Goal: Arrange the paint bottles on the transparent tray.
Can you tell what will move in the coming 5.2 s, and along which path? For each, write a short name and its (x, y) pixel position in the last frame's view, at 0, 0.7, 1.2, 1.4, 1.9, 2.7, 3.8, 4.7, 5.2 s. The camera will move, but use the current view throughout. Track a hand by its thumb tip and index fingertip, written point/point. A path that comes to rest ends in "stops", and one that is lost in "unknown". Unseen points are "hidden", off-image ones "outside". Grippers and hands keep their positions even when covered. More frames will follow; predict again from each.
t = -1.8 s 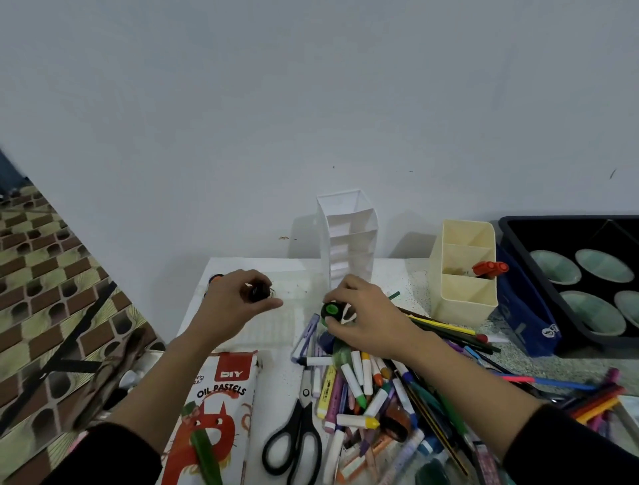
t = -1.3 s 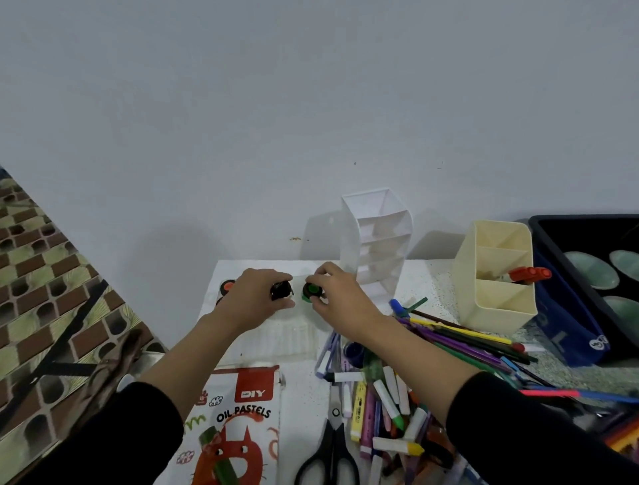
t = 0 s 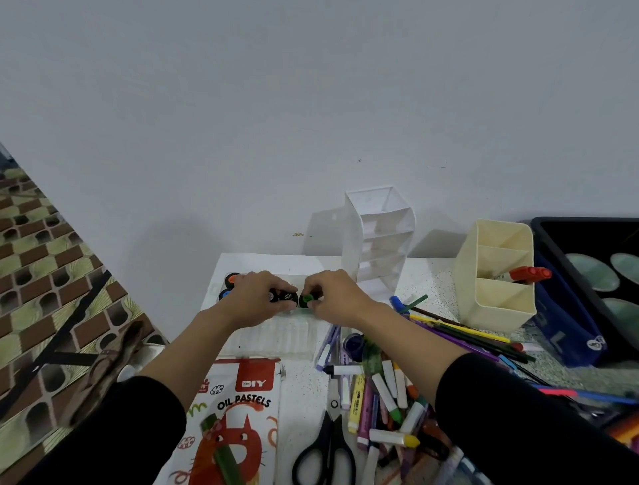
dark blue paint bottle: (354, 346) (354, 346) (349, 341) (350, 343) (348, 339) (297, 323) (306, 284) (309, 287) (305, 277)
teal green paint bottle: outside outside outside outside outside (355, 332) (326, 292) (325, 303) (324, 303)
left hand: (295, 302)/(298, 290) (341, 326)/(339, 314) (363, 351)/(364, 334) (361, 355)/(366, 337) (359, 348)/(366, 328) (304, 327)/(305, 309) (308, 284)/(313, 275) (320, 289)/(309, 292) (296, 269)/(300, 265)
right hand: (313, 302)/(306, 302) (379, 302)/(371, 302) (451, 425)/(455, 425) outside/(459, 468) outside (351, 345)/(347, 325) (327, 300)/(325, 290) (334, 309)/(327, 312) (321, 289)/(324, 263)

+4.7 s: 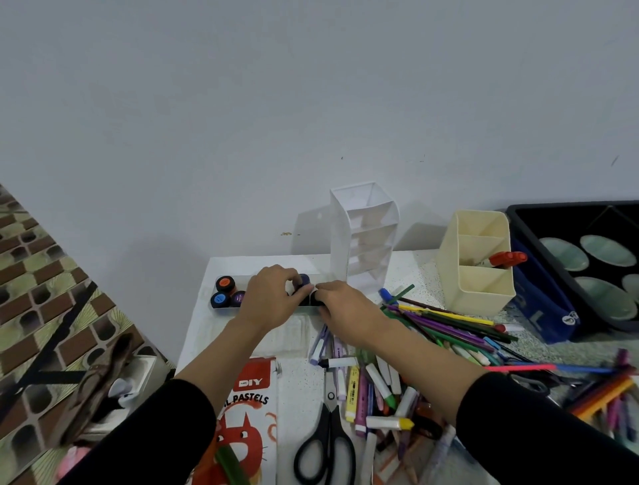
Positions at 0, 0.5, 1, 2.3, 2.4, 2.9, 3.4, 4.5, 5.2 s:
dark blue paint bottle: (301, 283) (296, 273) (305, 271) (315, 286) stops
white desk organizer: (363, 238) (363, 238) (363, 238) (363, 238) (363, 238) (363, 238) (385, 235) stops
brown paint bottle: (427, 422) (427, 422) (427, 422) (427, 422) (427, 422) (427, 422) (427, 422) (433, 414) (452, 375)
left hand: (311, 284)/(301, 288) (286, 266)/(291, 262) (288, 281)/(291, 273) (305, 294)/(305, 308) (304, 292)/(307, 304) (353, 263)/(335, 240) (379, 242)/(358, 240) (454, 428)/(447, 409) (470, 364)/(467, 367)
right hand: (325, 303)/(319, 306) (312, 283)/(313, 259) (309, 278)/(302, 263) (331, 297)/(314, 289) (329, 295)/(313, 289) (389, 276)/(399, 281) (409, 251)/(402, 243) (521, 357)/(515, 351) (479, 391)/(469, 362)

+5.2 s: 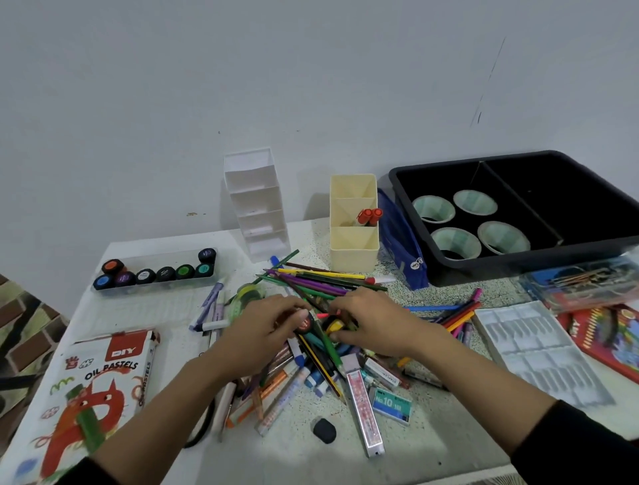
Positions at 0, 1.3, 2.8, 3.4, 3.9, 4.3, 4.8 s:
brown paint bottle: (302, 322) (159, 249) (168, 258) stops
yellow paint bottle: (336, 325) (184, 244) (185, 257) stops
red paint bottle: hidden hidden hidden hidden (383, 343) (389, 327) (410, 275)
left hand: (306, 309)/(312, 313) (161, 253)/(162, 244) (166, 265)/(170, 258) (225, 278)/(235, 278) (351, 336)/(352, 333) (348, 331)/(346, 326) (351, 342)/(347, 336)
right hand: (329, 334)/(328, 311) (183, 250)/(182, 243) (175, 262)/(187, 263) (252, 260)/(246, 257) (389, 347)/(374, 334) (388, 340)/(375, 316) (415, 263)/(408, 261)

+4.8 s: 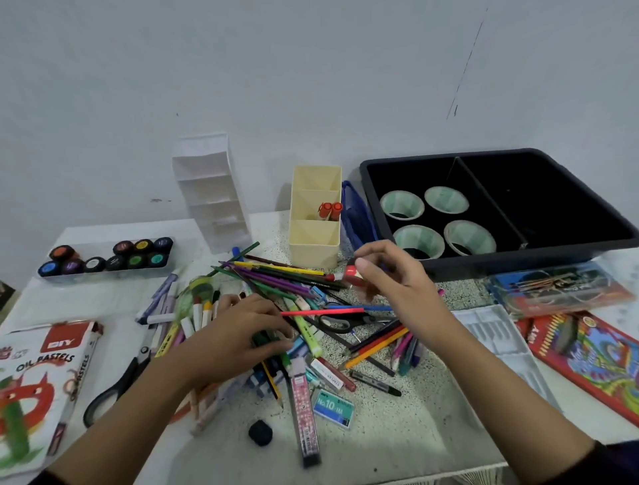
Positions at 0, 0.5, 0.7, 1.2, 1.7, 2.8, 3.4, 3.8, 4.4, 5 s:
red paint bottle: (354, 275) (227, 283) (187, 278) (130, 240) (99, 235) (113, 245) stops
black oil pastel: (159, 319) (159, 319) (159, 319) (159, 319) (159, 319) (159, 319) (159, 319) (157, 319) (72, 311) (107, 293)
yellow oil pastel: (187, 367) (187, 367) (187, 367) (187, 367) (187, 367) (187, 367) (187, 367) (185, 368) (165, 319) (131, 288)
left hand: (293, 343)/(295, 335) (167, 294)/(175, 287) (114, 279)/(120, 261) (86, 271)/(98, 259) (80, 264)/(83, 248) (77, 265)/(90, 253) (138, 323)/(155, 302) (145, 327)/(150, 317) (51, 307)/(56, 295) (106, 279)/(105, 275)
right hand: (362, 263)/(356, 260) (224, 277)/(225, 267) (181, 271)/(184, 264) (122, 233)/(125, 227) (95, 240)/(90, 225) (123, 254)/(108, 234) (120, 298)/(125, 302) (168, 377)/(173, 354) (162, 317)/(155, 313) (122, 275)/(122, 269)

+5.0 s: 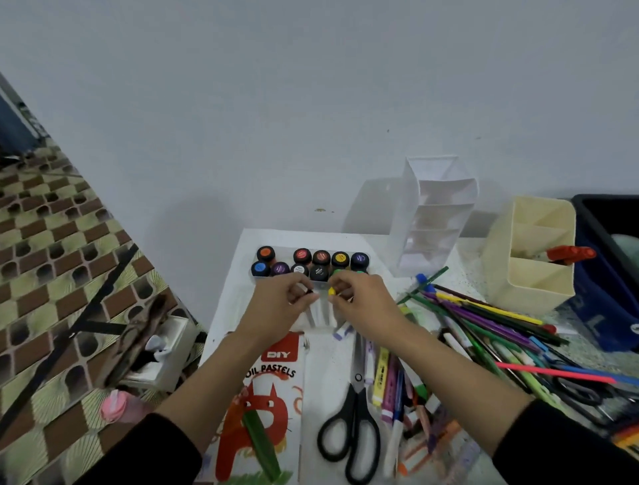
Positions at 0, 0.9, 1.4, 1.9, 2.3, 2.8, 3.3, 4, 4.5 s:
pale gray oil pastel: (392, 448) (392, 448) (392, 448) (394, 440) (353, 391) (288, 302) (292, 304) (301, 314) (303, 315)
green oil pastel: (411, 373) (411, 373) (411, 373) (411, 369) (407, 341) (340, 297) (314, 310) stops
left hand: (316, 294)/(313, 290) (324, 311)/(321, 301) (383, 374)/(369, 379) (415, 448)/(382, 443) (385, 392)/(367, 399) (303, 307)/(297, 307) (306, 307)/(293, 294) (303, 309)/(306, 293) (306, 310)/(306, 306)
right hand: (331, 293)/(328, 286) (332, 310)/(330, 317) (424, 332)/(419, 333) (411, 382)/(430, 381) (411, 352)/(426, 356) (335, 301)/(332, 295) (320, 302)/(313, 293) (311, 312)/(312, 311) (310, 315)/(315, 320)

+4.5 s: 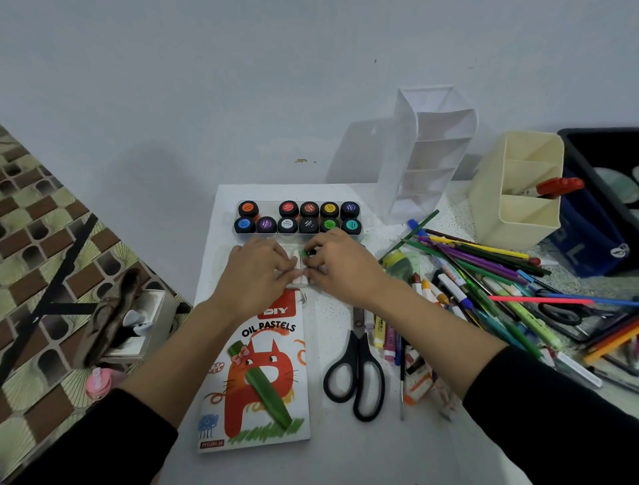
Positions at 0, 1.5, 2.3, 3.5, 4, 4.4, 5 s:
pale gray oil pastel: (297, 270) (316, 271) hidden hidden hidden hidden hidden
green oil pastel: (306, 267) (324, 271) hidden hidden hidden hidden hidden
reddish brown oil pastel: (417, 286) (418, 313) (356, 268) (275, 262) (281, 270) stops
orange-yellow oil pastel: (428, 293) (428, 313) (419, 287) (288, 261) (289, 271) (289, 273) (288, 266)
left hand: (300, 265)/(298, 261) (424, 280)/(408, 295) (362, 263)/(350, 275) (282, 252)/(275, 248) (282, 267)/(285, 250) (282, 264)/(283, 250) (282, 262)/(282, 248)
right hand: (304, 269)/(310, 274) (423, 295)/(432, 291) (415, 293)/(416, 279) (287, 244)/(290, 242) (287, 260)/(286, 260) (282, 263)/(291, 267) (281, 271)/(294, 262)

